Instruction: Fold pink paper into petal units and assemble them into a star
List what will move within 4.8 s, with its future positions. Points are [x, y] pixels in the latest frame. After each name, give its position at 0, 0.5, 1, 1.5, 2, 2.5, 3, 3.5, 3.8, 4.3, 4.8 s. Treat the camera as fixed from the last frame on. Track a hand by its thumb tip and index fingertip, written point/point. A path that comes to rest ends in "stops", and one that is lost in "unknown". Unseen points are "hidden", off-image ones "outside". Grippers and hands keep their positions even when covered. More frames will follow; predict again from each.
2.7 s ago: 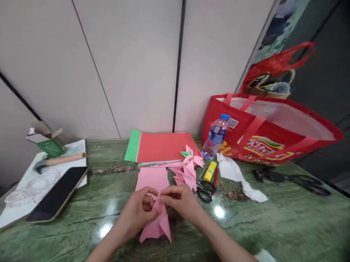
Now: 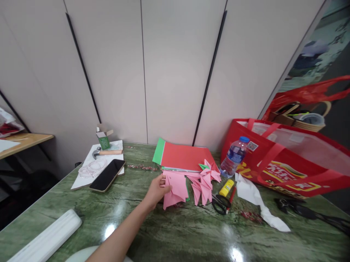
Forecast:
pink paper petal unit: [173, 193] [173, 193] [175, 196] [182, 202] [181, 207] [183, 208] [181, 206] [171, 188] [182, 207] [184, 211] [180, 204]
left hand: [174, 187]/[172, 181] [174, 187]/[172, 181] [178, 187]/[177, 186] [183, 190]/[176, 193] [180, 187]/[177, 193] [181, 188]/[179, 194] [181, 185]/[178, 191] [167, 174]/[164, 178] [182, 193]/[180, 196] [182, 190]/[179, 199] [181, 194]/[174, 193]

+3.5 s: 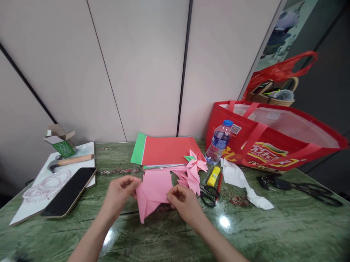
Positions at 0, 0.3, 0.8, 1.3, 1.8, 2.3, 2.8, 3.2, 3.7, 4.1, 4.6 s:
pink paper petal unit: [151, 198] [166, 221] [168, 228] [164, 217] [160, 215] [160, 216] [160, 216] [164, 217] [163, 213] stops
left hand: [144, 181]/[141, 186] [165, 202]/[163, 206] [163, 201]/[161, 212] [163, 204]/[155, 203] [160, 205]/[155, 203] [159, 206]/[158, 202] [164, 203]/[161, 200] [162, 204]/[158, 194] [163, 199]/[159, 200] [163, 197]/[162, 203] [165, 199]/[163, 199]
right hand: [168, 198]/[167, 199] [161, 206]/[163, 209] [160, 210]/[164, 213] [161, 202]/[165, 202] [162, 210]/[165, 196] [160, 209]/[163, 202] [164, 201]/[166, 202] [164, 203]/[161, 198] [164, 203]/[163, 197] [164, 199]/[164, 196] [166, 200]/[162, 192]

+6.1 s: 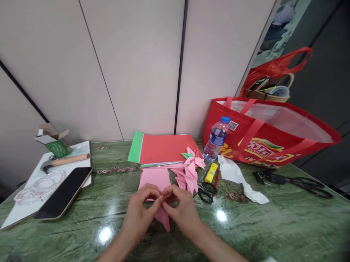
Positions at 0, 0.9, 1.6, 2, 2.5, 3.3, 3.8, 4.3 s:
pink paper petal unit: [163, 215] [161, 221] [159, 215] [157, 212] [155, 205] [155, 197] [157, 195] [157, 193]
left hand: [162, 197]/[163, 202] [167, 203]/[155, 215] [165, 201]/[151, 211] [162, 192]/[151, 208] [160, 196]/[153, 202] [162, 199]/[156, 203] [162, 198]/[161, 204] [163, 200]/[161, 201]
right hand: [161, 201]/[160, 198] [163, 193]/[166, 196] [161, 196]/[163, 193] [161, 198]/[159, 193] [162, 194]/[160, 193] [158, 203]/[161, 198] [159, 201]/[170, 196] [161, 198]/[172, 195]

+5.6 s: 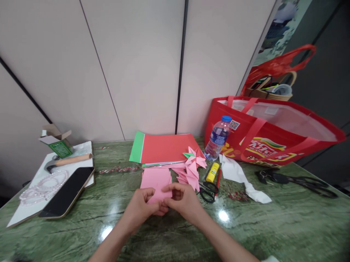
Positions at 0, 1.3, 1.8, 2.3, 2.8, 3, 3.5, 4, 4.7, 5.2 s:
pink paper petal unit: [160, 195] [162, 192] [160, 205] [157, 204] [159, 200] [158, 201] [155, 202] [155, 204] [159, 199] [161, 201]
left hand: [170, 203]/[163, 204] [163, 208]/[171, 190] [163, 196]/[164, 202] [163, 193]/[155, 201] [161, 194]/[159, 198] [161, 194]/[162, 193] [160, 195]/[160, 193] [167, 205]/[166, 201] [167, 197]/[169, 195] [162, 194]/[161, 183]
right hand: [165, 201]/[161, 192] [169, 186]/[167, 189] [167, 205]/[159, 191] [165, 205]/[161, 193] [170, 192]/[167, 187] [170, 192]/[163, 191] [169, 201]/[160, 195] [164, 197]/[165, 188] [165, 193]/[165, 188] [165, 190]/[161, 187]

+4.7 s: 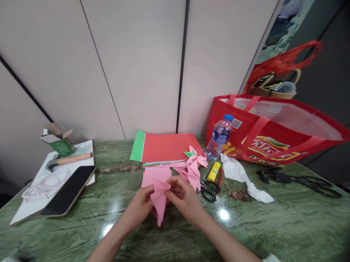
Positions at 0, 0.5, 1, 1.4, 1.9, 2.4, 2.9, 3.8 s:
pink paper petal unit: [160, 198] [162, 200] [160, 204] [160, 208] [158, 208] [161, 206] [162, 194] [163, 188]
left hand: [168, 196]/[170, 194] [163, 193]/[162, 182] [164, 191]/[159, 189] [161, 190]/[159, 185] [160, 192]/[161, 193] [163, 192]/[165, 195] [162, 194]/[165, 194] [164, 193]/[158, 183]

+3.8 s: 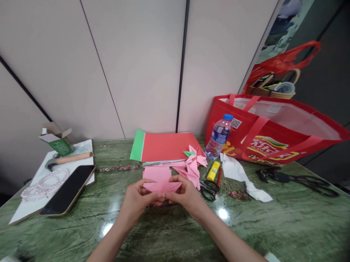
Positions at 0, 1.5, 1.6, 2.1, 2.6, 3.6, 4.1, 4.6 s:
pink paper petal unit: [162, 188] [163, 192] [165, 195] [161, 195] [160, 197] [157, 199] stops
left hand: [163, 192]/[158, 182] [160, 196]/[162, 189] [160, 196]/[161, 195] [157, 193]/[158, 188] [160, 194]/[162, 199] [159, 192]/[160, 187] [160, 191]/[159, 178] [161, 191]/[160, 178]
right hand: [164, 196]/[168, 183] [164, 204]/[166, 187] [163, 208]/[165, 191] [167, 196]/[165, 172] [167, 197]/[162, 174] [165, 201]/[163, 192] [163, 200]/[159, 193] [167, 199]/[160, 193]

